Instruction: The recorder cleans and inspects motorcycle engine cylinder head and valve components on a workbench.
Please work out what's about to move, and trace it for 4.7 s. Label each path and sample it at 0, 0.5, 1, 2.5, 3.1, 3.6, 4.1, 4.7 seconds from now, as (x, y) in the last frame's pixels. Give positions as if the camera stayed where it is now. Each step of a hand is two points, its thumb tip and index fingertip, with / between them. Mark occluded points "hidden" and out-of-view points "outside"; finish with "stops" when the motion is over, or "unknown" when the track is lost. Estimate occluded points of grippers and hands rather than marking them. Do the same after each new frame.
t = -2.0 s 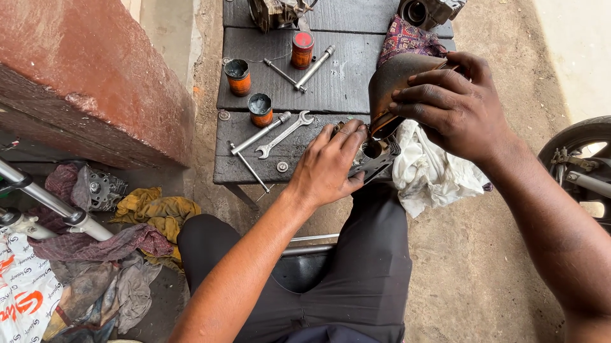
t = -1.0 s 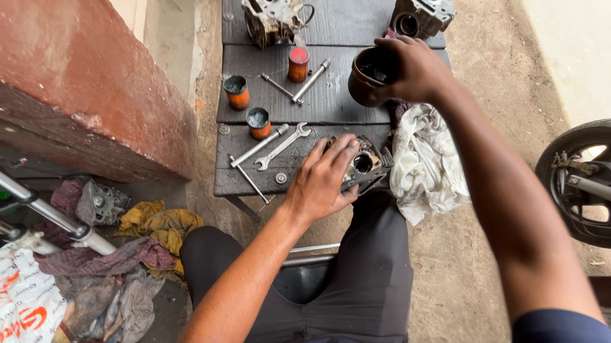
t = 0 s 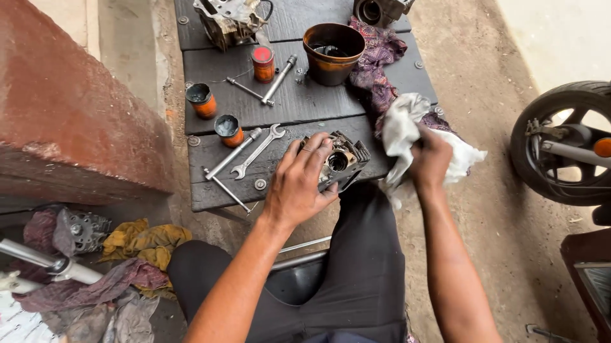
cylinder head with intake pipe: (336, 162) (342, 178) (345, 116) (379, 36) (370, 8) outside outside outside
white rag: (420, 143) (421, 141) (448, 182) (410, 151) (412, 149) (417, 153) (416, 152) (417, 146)
left hand: (333, 187)/(328, 142) (343, 204)/(336, 167) (340, 129)/(309, 42) (371, 31)/(357, 46) (349, 9)/(350, 14) outside outside (395, 48)/(394, 32)
right hand: (416, 146)/(417, 125) (400, 152)/(409, 139) (378, 127)/(362, 83) (393, 129)/(399, 127) (397, 129)/(402, 128) (397, 133)/(404, 135) (397, 133)/(404, 132) (429, 125)/(430, 123)

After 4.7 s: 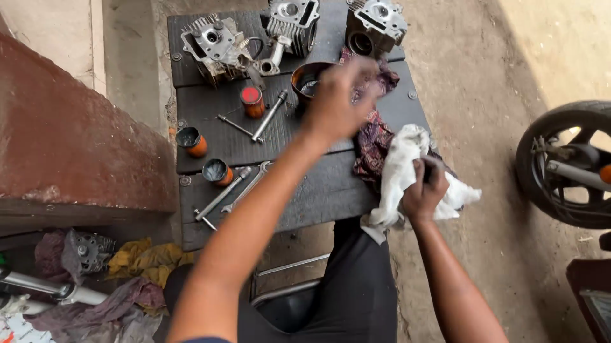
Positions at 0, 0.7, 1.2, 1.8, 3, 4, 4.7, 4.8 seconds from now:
white rag: (409, 179) (329, 214) (335, 220) (398, 157) (388, 153) (296, 141) (321, 205) (345, 210)
cylinder head with black hose: (218, 48) (218, 48) (218, 48) (218, 48) (318, 177) (312, 186) (317, 181) (318, 182)
left hand: (377, 89)/(376, 71) (305, 194)/(322, 198) (314, 233)/(357, 215) (257, 53)/outside (333, 209)/(313, 141) (329, 209)/(272, 151) (325, 224)/(277, 155) (322, 229)/(280, 155)
right hand: (420, 161)/(421, 158) (332, 293)/(319, 246) (303, 275)/(330, 224) (390, 166)/(408, 151) (385, 163)/(400, 148) (288, 139)/(297, 125) (331, 238)/(317, 221) (349, 241)/(351, 219)

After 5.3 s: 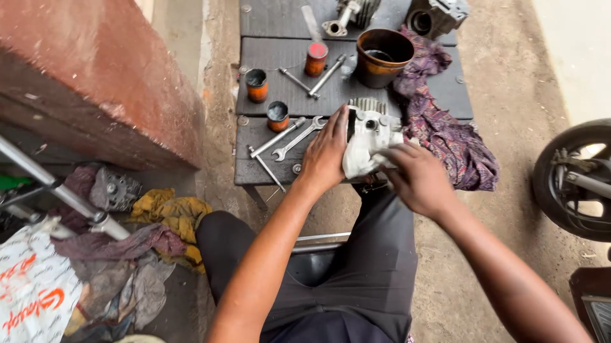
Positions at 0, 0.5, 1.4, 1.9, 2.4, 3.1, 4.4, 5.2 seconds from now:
white rag: (368, 154) (372, 124) (385, 142) (357, 113) (371, 169) (336, 212) (422, 204) (460, 226)
cylinder head with black hose: (369, 131) (366, 135) (367, 140) (360, 147) (364, 130) (371, 134) stops
left hand: (363, 161)/(340, 103) (366, 176)/(338, 103) (368, 180)/(340, 105) (366, 176)/(344, 113) (348, 159)/(323, 109) (348, 196)/(340, 189) (401, 281)/(416, 211) (419, 206)/(416, 200)
right hand: (382, 169)/(379, 152) (356, 142)/(373, 126) (361, 132)/(383, 138) (370, 111)/(374, 101) (387, 175)/(385, 165) (358, 259)/(335, 222) (375, 220)/(386, 191) (469, 219)/(439, 202)

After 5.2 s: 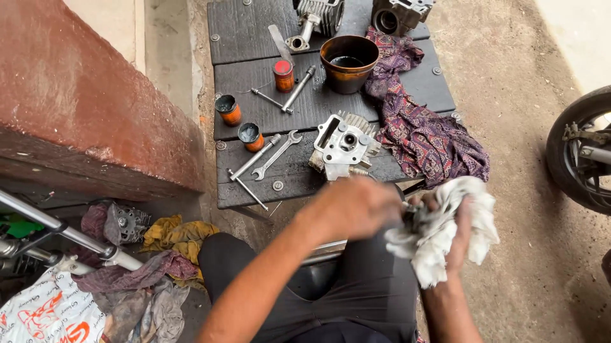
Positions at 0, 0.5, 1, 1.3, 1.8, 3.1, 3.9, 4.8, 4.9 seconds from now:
white rag: (447, 227) (407, 230) (372, 241) (393, 230) (367, 236) (387, 267) (400, 246) (376, 250) (377, 250)
left hand: (396, 213)/(394, 207) (350, 116)/(335, 111) (358, 233)/(362, 217) (373, 236)/(376, 224) (353, 226)/(358, 216) (376, 251)/(383, 249) (370, 148)/(354, 137) (363, 228)/(365, 225) (363, 227)/(366, 222)
right hand: (455, 219)/(425, 204) (449, 237)/(421, 213) (358, 233)/(358, 221) (406, 203)/(378, 211) (360, 222)/(359, 209) (380, 238)/(370, 233) (391, 247)/(377, 229) (369, 228)/(361, 214) (374, 222)/(361, 216)

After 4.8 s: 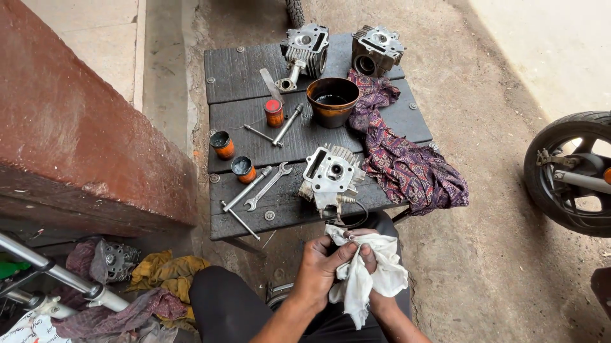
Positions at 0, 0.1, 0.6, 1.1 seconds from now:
left hand: (354, 248)/(356, 245) (355, 247)/(357, 242) (348, 263)/(349, 247) (339, 259)/(329, 246)
right hand: (360, 248)/(352, 234) (365, 242)/(352, 237) (379, 233)/(368, 248) (357, 262)/(360, 238)

